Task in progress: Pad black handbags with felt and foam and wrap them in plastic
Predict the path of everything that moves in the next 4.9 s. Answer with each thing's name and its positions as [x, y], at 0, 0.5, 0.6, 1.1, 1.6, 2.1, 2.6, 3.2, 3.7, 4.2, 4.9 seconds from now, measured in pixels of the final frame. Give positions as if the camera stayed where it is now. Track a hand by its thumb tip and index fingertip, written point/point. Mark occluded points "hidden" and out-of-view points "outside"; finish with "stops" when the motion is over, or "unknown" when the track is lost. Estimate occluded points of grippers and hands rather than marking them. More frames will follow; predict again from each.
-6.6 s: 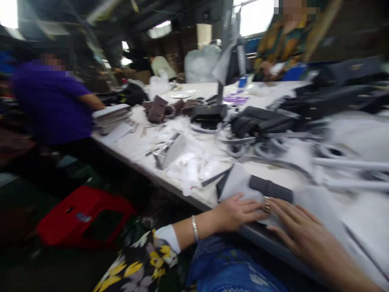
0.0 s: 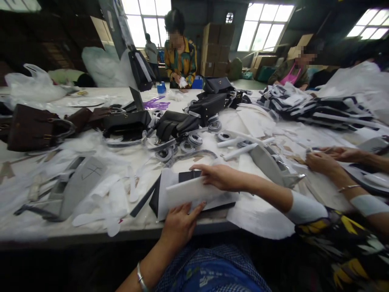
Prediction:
black handbag with grey felt under its flap: [191, 191] [191, 191] [191, 191] [191, 191] [191, 191] [191, 191] [191, 191] [191, 191] [195, 189] [197, 189] [197, 196]
white rectangular foam pad: [193, 191] [190, 190] [190, 192] [190, 194] [197, 192] [197, 191] [196, 190] [198, 191] [201, 188] [201, 187] [195, 191]
translucent plastic wrapping strip: [230, 143] [230, 143] [230, 143] [230, 143] [230, 143] [230, 144] [230, 143] [216, 196] [187, 211] [187, 213] hidden
left hand: [193, 216]/[204, 202] [194, 217]/[205, 201] [194, 218]/[204, 202] [195, 214]/[200, 203] [198, 206]/[203, 192] [194, 207]/[205, 190] [192, 206]/[202, 190] [198, 199]/[204, 187] [199, 198]/[203, 185] [197, 197]/[202, 184] [194, 204]/[203, 190]
right hand: [205, 182]/[191, 169] [203, 200]/[192, 189] [201, 202]/[192, 192] [201, 203]/[193, 194] [235, 158]/[228, 157] [238, 148]/[231, 148] [237, 145]/[236, 145] [225, 207]/[214, 202] [187, 225]/[180, 222] [194, 225]/[189, 230] [220, 201]/[210, 192]

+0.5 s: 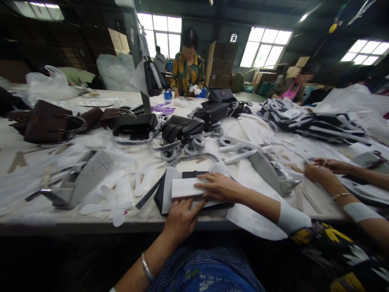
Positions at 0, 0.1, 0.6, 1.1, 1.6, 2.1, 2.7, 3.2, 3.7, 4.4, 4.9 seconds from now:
black handbag with grey felt under its flap: [193, 187] [193, 187] [193, 187] [193, 187] [193, 187] [193, 187] [193, 187] [198, 188] [200, 187] [200, 192] [200, 192]
white rectangular foam pad: [193, 187] [193, 189] [192, 191] [199, 190] [199, 189] [198, 189] [201, 188] [203, 186] [203, 185] [198, 189] [198, 192]
translucent plastic wrapping strip: [230, 148] [230, 148] [230, 148] [230, 148] [231, 149] [231, 148] [217, 194] [189, 208] [188, 209] hidden hidden
left hand: [195, 214]/[207, 198] [195, 215]/[206, 199] [198, 208]/[202, 198] [199, 204]/[206, 190] [196, 204]/[207, 188] [194, 203]/[204, 188] [201, 196]/[206, 186] [202, 195]/[206, 184] [200, 194]/[204, 183] [196, 201]/[205, 188] [195, 201]/[211, 191]
right hand: [205, 197]/[195, 187] [203, 199]/[194, 189] [203, 200]/[195, 191] [235, 161]/[229, 160] [239, 152]/[232, 152] [238, 149]/[237, 149] [226, 201]/[217, 195] [189, 218]/[183, 215] [197, 217]/[192, 222] [221, 198]/[212, 189] [227, 208]/[219, 201]

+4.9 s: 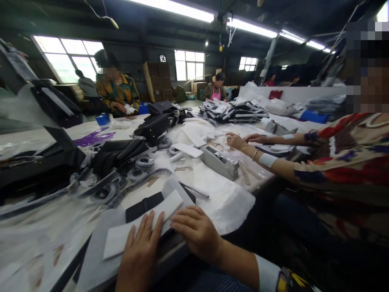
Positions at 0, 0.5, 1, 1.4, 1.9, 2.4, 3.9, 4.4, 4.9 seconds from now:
black handbag with grey felt under its flap: [145, 231] [145, 231] [135, 229] [131, 227] [127, 224] [125, 225] [132, 229] [117, 249] [117, 249]
white rectangular foam pad: [146, 226] [144, 223] [136, 225] [127, 222] [122, 219] [119, 220] [136, 219] [123, 231] [120, 235]
translucent plastic wrapping strip: hidden hidden hidden hidden hidden hidden [180, 274] [180, 261] [180, 261]
left hand: [148, 239]/[162, 216] [150, 236]/[160, 215] [150, 242]/[151, 218] [137, 237]/[139, 213] [133, 233]/[127, 210] [132, 233]/[127, 208] [141, 235]/[152, 212] [127, 248]/[142, 222] [131, 246]/[140, 221]
right hand: [178, 229]/[166, 227] [180, 242]/[181, 232] [162, 252]/[154, 229] [171, 237]/[162, 232] [191, 192]/[188, 196] [189, 201]/[189, 196] [160, 255]/[150, 256] [185, 203]/[182, 204] [200, 214]/[194, 212]

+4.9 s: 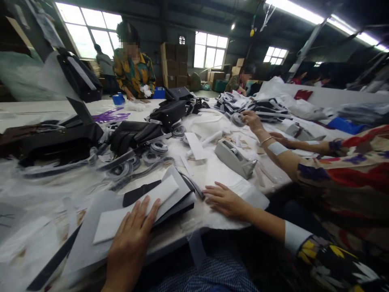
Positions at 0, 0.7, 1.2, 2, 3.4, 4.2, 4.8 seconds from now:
white rectangular foam pad: [139, 212] [142, 224] [142, 222] [143, 221] [141, 222] [145, 222] [144, 222]
translucent plastic wrapping strip: [196, 246] [196, 246] [196, 246] [196, 246] [181, 216] [186, 216] [185, 217]
left hand: [147, 224]/[158, 202] [145, 241]/[164, 216] [145, 241]/[164, 216] [148, 238]/[164, 215] [153, 235]/[165, 212] [177, 237]/[181, 215] [175, 237]/[179, 214]
right hand: [212, 206]/[207, 203] [158, 181]/[165, 174] [159, 176]/[163, 174] [174, 179]/[166, 178] [192, 219]/[175, 220] [201, 224]/[189, 222] [197, 226]/[196, 229]

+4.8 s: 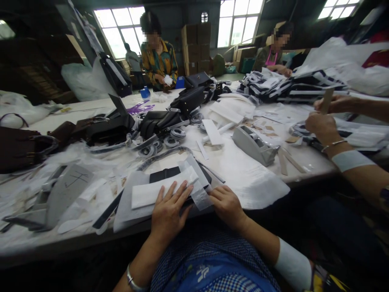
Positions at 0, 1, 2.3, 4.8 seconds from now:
translucent plastic wrapping strip: [198, 191] [192, 186] [193, 193] [184, 194]
right hand: [208, 198]/[208, 201] [179, 174]/[174, 167] [206, 205]/[196, 201] [200, 189]/[185, 194]

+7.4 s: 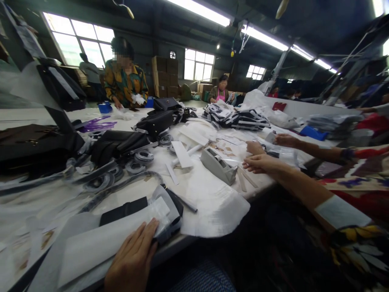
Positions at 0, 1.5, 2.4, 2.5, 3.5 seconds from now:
white rectangular foam pad: [119, 239] [119, 236] [122, 235] [123, 234] [126, 230]
translucent plastic wrapping strip: [163, 213] [157, 221] [157, 218] [158, 219] [163, 221]

